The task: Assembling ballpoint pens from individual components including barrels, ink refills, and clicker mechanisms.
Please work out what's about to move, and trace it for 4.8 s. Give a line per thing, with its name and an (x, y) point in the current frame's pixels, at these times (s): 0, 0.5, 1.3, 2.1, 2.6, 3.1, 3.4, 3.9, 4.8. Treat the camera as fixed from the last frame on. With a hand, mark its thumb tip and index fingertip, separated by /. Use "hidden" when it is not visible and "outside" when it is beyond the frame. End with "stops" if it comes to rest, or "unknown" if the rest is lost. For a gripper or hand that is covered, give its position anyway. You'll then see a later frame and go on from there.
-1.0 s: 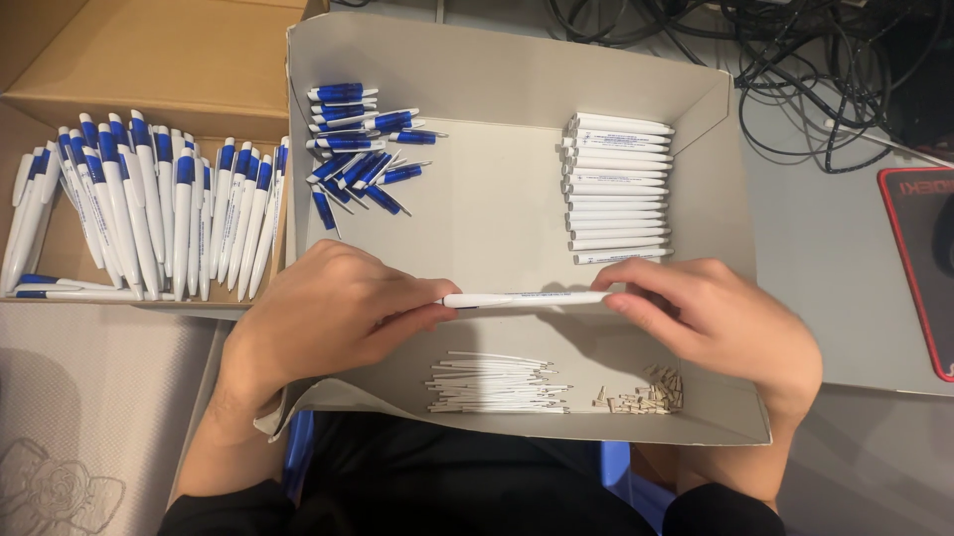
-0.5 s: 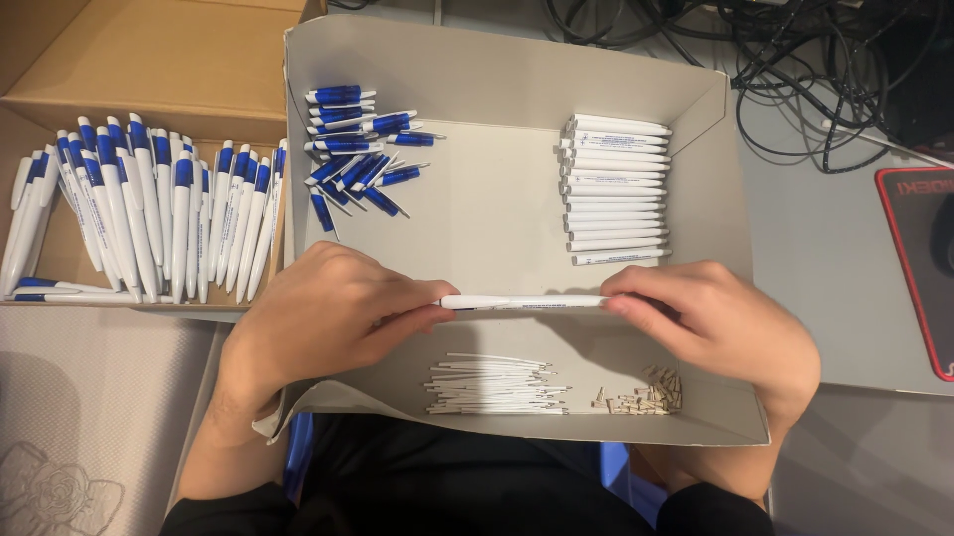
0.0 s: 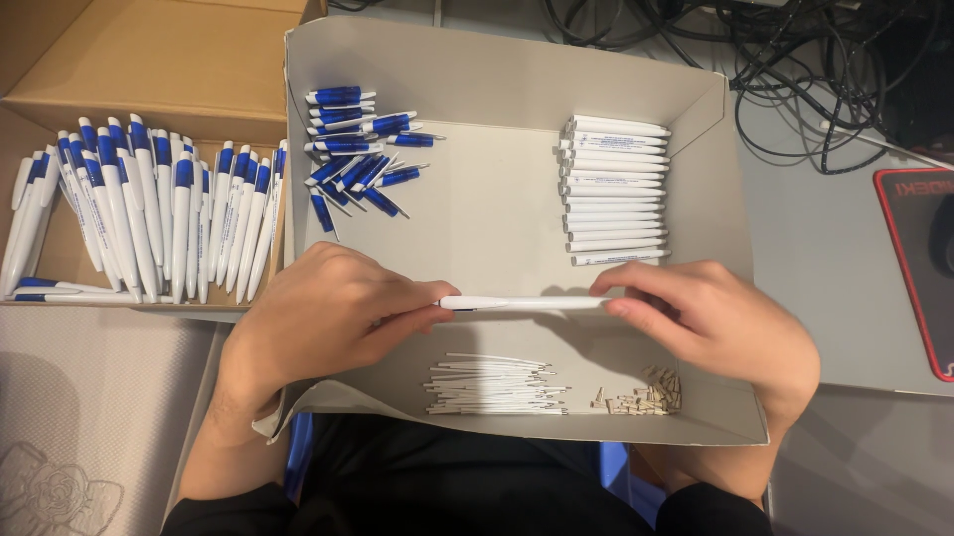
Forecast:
right hand: (616, 307)/(601, 298) (614, 311)/(604, 305) (616, 312)/(606, 300) (613, 313)/(604, 305) (614, 312)/(604, 303) (612, 315)/(607, 305) (613, 316)/(602, 316) stops

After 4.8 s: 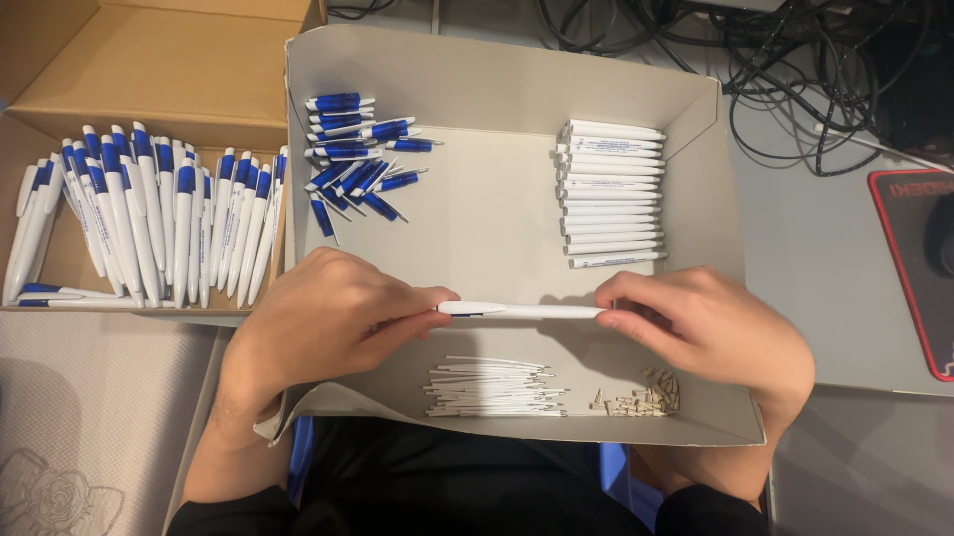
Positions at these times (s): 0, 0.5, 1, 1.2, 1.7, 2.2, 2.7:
white pen barrel: (556, 313) (565, 294) (587, 255) (598, 234) (601, 232) (591, 238) (590, 239)
blue and white pen clicker top with clip: (468, 308) (463, 288) (445, 297) (496, 315) (684, 398) (649, 398) (611, 397)
left hand: (436, 317)/(444, 304) (433, 301)/(448, 283) (422, 300)/(446, 280) (467, 315)/(477, 298) (613, 331)/(612, 382) (638, 352)/(630, 395) (582, 357)/(585, 358)
right hand: (610, 318)/(603, 315) (637, 293)/(627, 302) (661, 273)/(649, 280) (670, 259)/(656, 271) (676, 258)/(659, 268) (669, 263)/(655, 275) (665, 264)/(655, 279)

